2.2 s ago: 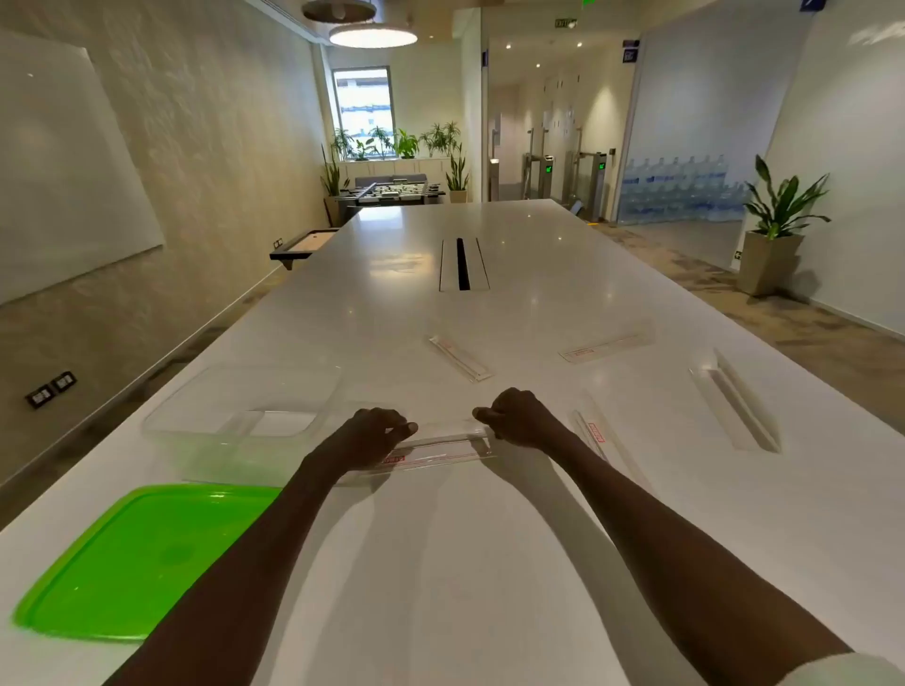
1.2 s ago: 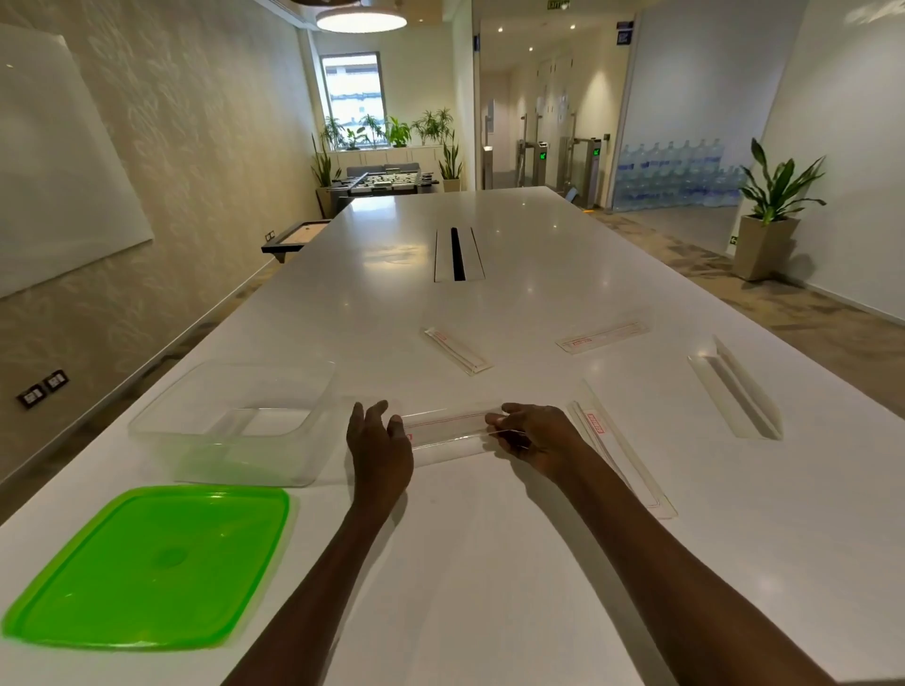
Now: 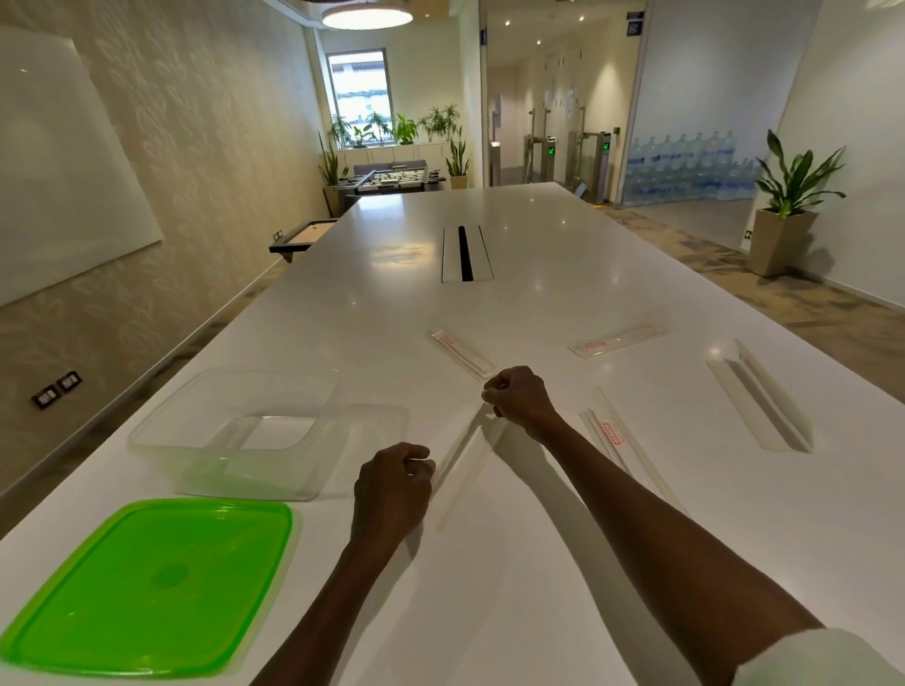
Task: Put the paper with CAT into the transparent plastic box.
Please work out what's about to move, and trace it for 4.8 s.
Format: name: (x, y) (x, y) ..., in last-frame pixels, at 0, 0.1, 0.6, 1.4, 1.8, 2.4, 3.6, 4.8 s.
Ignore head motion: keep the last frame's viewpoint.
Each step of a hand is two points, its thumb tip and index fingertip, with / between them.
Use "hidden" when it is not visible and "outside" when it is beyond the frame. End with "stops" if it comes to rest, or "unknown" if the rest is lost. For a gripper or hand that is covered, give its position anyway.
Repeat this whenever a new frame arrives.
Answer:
clear holder with CAT paper: (461, 460) (460, 462) (475, 468) (477, 454) (474, 452) (476, 450) (335, 351) (256, 440)
left hand: (426, 461)/(428, 451) (420, 461)/(424, 451) (465, 480)/(458, 466) (431, 468)/(422, 426) (420, 463)/(421, 437) (421, 463)/(427, 447) (258, 353)/(274, 326) (183, 443)/(204, 421)
right hand: (488, 397)/(489, 398) (478, 391)/(491, 390) (469, 439)/(469, 426) (494, 459)/(472, 412) (545, 457)/(529, 432) (545, 454)/(530, 433) (393, 361)/(395, 327) (283, 452)/(298, 423)

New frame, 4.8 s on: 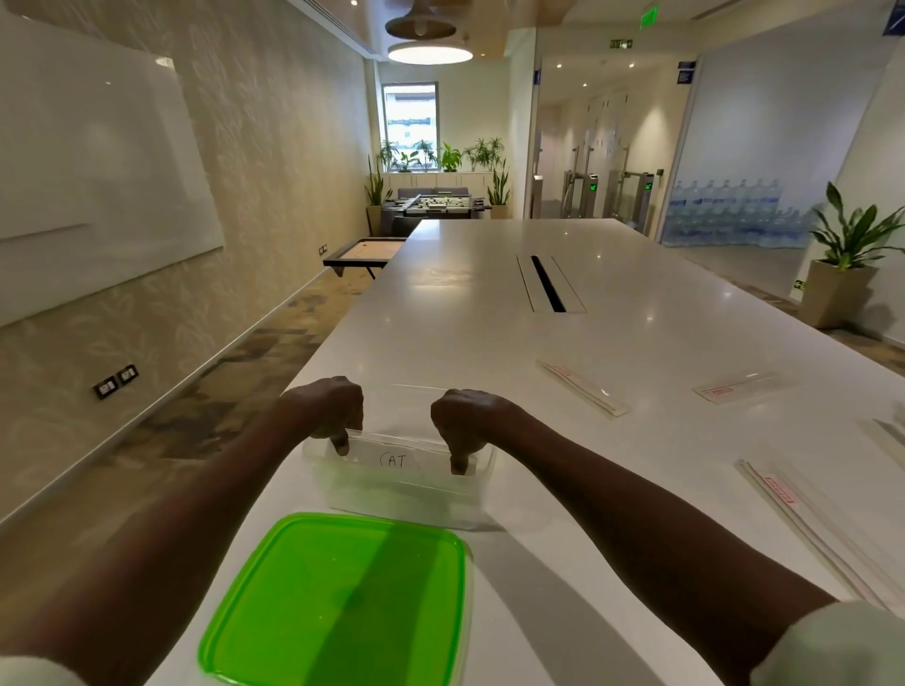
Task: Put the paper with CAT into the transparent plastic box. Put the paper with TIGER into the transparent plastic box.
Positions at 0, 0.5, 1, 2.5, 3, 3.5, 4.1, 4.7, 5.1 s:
clear holder with CAT paper: (396, 458) (392, 476) (394, 484) (398, 478) stops
clear holder with TIGER paper: (584, 388) (584, 388) (584, 388) (584, 388) (580, 386) (582, 399) (591, 408) stops
left hand: (339, 456)/(353, 435) (338, 446)/(341, 453) (352, 459)/(361, 437) (544, 379)/(552, 376) (537, 377)/(540, 372) (536, 375)/(531, 373) (553, 385)/(542, 381) (560, 385)/(541, 381) (548, 413)/(555, 384)
right hand: (449, 476)/(458, 447) (464, 460)/(465, 457) (439, 472)/(459, 449) (614, 393)/(630, 395) (626, 388)/(619, 392) (643, 392)/(639, 392) (642, 392)/(648, 392) (645, 381)/(663, 393) (643, 412)/(634, 384)

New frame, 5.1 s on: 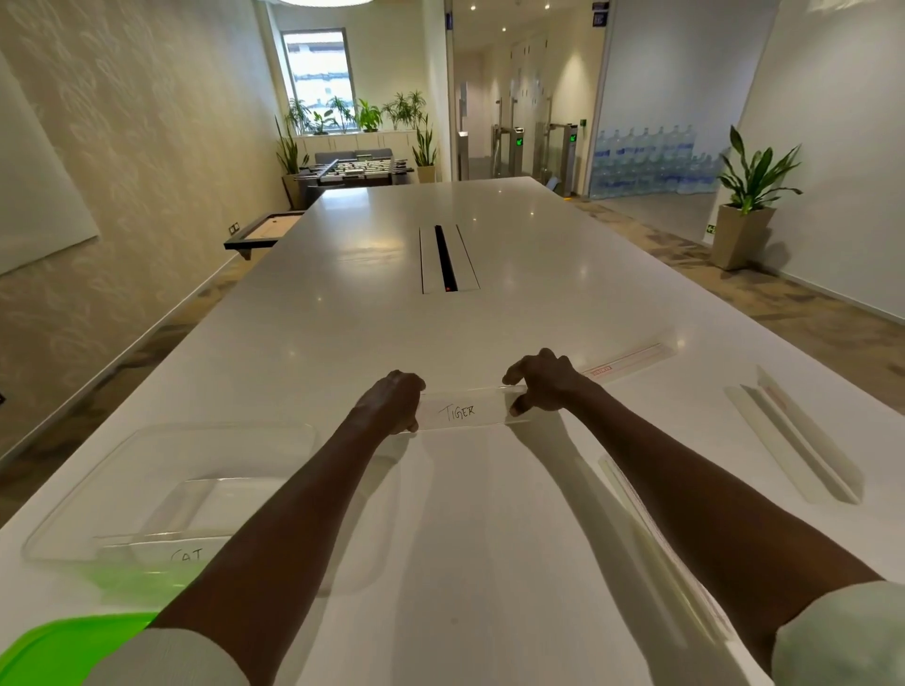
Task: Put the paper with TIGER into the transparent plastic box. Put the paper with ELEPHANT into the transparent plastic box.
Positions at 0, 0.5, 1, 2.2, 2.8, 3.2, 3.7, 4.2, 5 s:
clear holder with TIGER paper: (461, 410) (459, 410) (459, 395) (212, 418) (213, 477) (221, 489) (224, 503) (216, 505) (216, 505)
left hand: (406, 425)/(417, 388) (404, 416)/(406, 413) (406, 405)/(408, 390) (122, 425)/(147, 390) (133, 483)/(161, 453) (148, 498)/(173, 465) (150, 513)/(173, 484) (187, 460)/(193, 434) (418, 390)/(423, 390)
right hand: (510, 410)/(505, 376) (517, 410)/(509, 392) (513, 396)/(510, 376) (280, 422)/(294, 384) (274, 490)/(287, 458) (275, 498)/(288, 462) (279, 508)/(284, 469) (241, 456)/(257, 423) (503, 424)/(512, 436)

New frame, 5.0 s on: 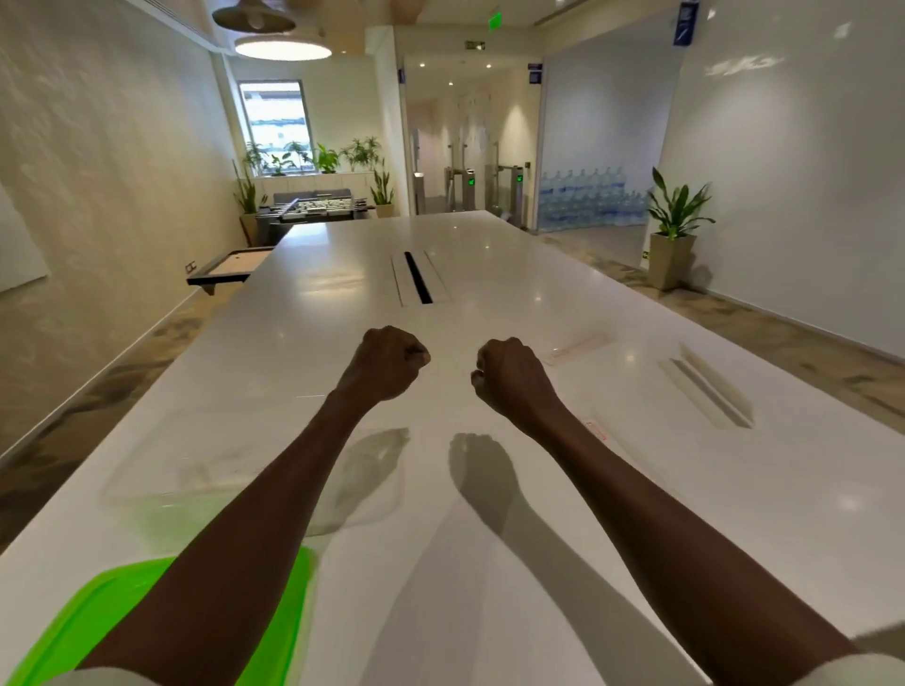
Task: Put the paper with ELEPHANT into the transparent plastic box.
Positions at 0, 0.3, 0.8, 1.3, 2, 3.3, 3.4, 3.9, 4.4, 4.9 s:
clear holder with ELEPHANT paper: (617, 448) (617, 448) (617, 448) (618, 457) (614, 438) (595, 432) (595, 431) (598, 430) (600, 428) (571, 409)
left hand: (423, 355)/(425, 357) (514, 380)/(512, 383) (551, 401)/(555, 398) (559, 406)/(570, 401) (561, 419)/(556, 403) (553, 421)/(534, 412) (551, 430)/(518, 409) (554, 445)/(543, 422) (555, 443)/(549, 432) (523, 420)/(523, 403)
right hand: (491, 374)/(499, 381) (591, 391)/(593, 385) (610, 429)/(619, 439) (612, 430)/(619, 443) (612, 408)/(607, 415) (626, 436)/(607, 419) (634, 435)/(614, 412) (654, 434)/(640, 417) (662, 435)/(644, 422) (631, 415)/(619, 403)

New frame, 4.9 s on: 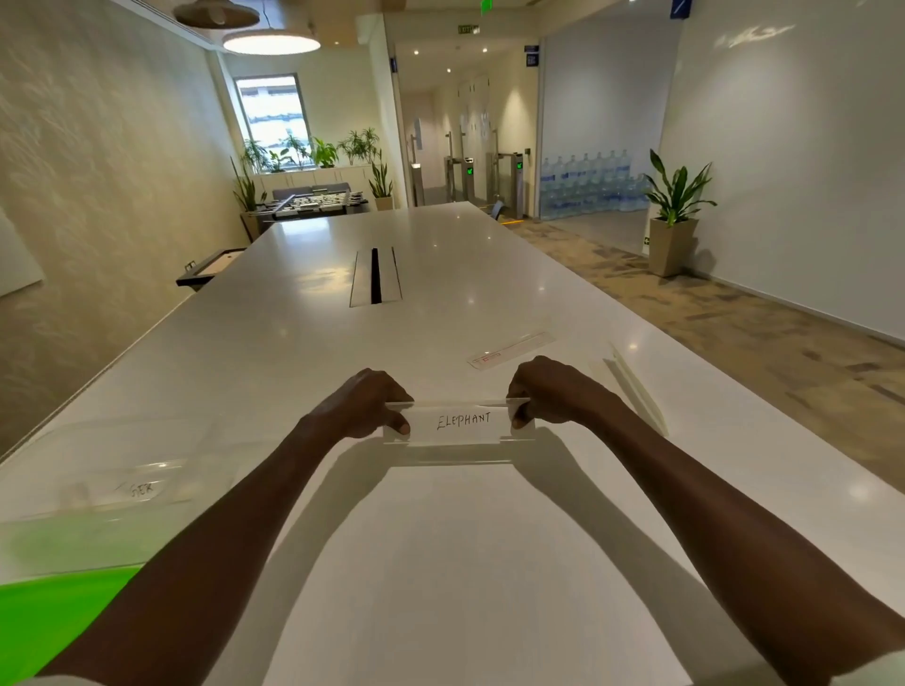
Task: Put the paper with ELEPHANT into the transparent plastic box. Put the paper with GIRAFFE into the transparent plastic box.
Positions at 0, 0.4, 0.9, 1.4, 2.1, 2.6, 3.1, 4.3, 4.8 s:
clear holder with ELEPHANT paper: (461, 420) (351, 397) (179, 406) (74, 449) (78, 508) (86, 529) (86, 527) (86, 527) hidden
left hand: (407, 433)/(413, 415) (293, 412)/(305, 389) (117, 425)/(137, 396) (12, 465)/(44, 438) (29, 507)/(53, 491) (59, 470)/(47, 489) (78, 473)/(88, 453) (406, 372)/(404, 376) (536, 378)/(532, 381)
right hand: (520, 427)/(512, 413) (416, 396)/(412, 377) (254, 405)/(259, 379) (143, 445)/(158, 416) (151, 492)/(144, 475) (167, 469)/(180, 483) (124, 462)/(149, 450) (479, 386)/(483, 390) (634, 382)/(644, 382)

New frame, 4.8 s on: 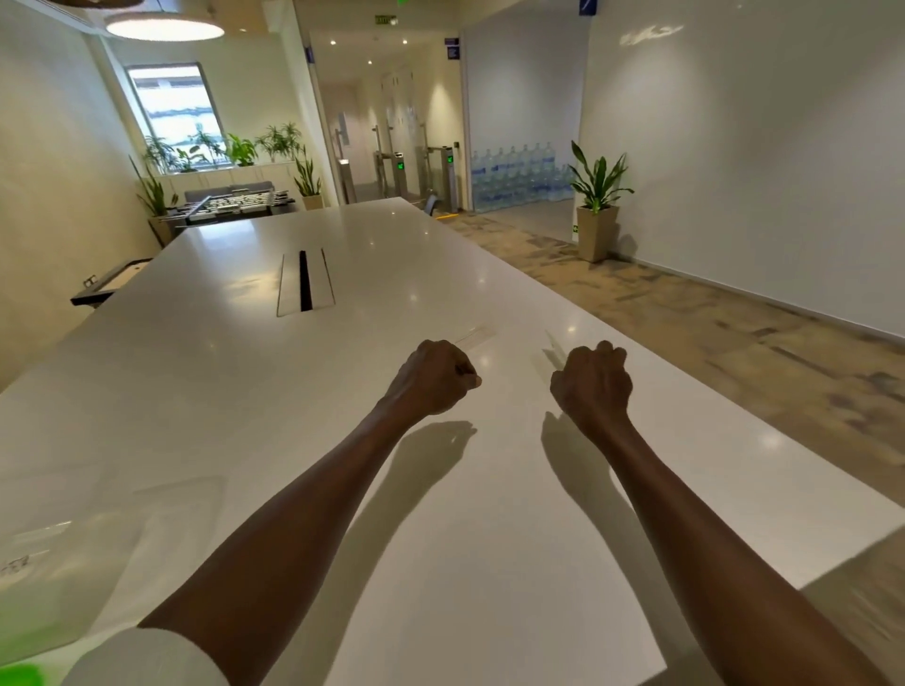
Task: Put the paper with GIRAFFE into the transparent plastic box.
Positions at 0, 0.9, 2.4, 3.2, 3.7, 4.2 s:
clear holder with GIRAFFE paper: (556, 355) (553, 379) (509, 408) (513, 414) (511, 414) (460, 394)
left hand: (478, 380)/(474, 382) (570, 377)/(573, 386) (470, 417)/(460, 372) (469, 429)/(468, 398) (466, 420)/(465, 407) (408, 404)/(411, 385)
right hand: (574, 374)/(583, 373) (588, 383)/(577, 404) (568, 430)/(547, 388) (576, 415)/(560, 396) (580, 417)/(559, 400) (525, 394)/(509, 377)

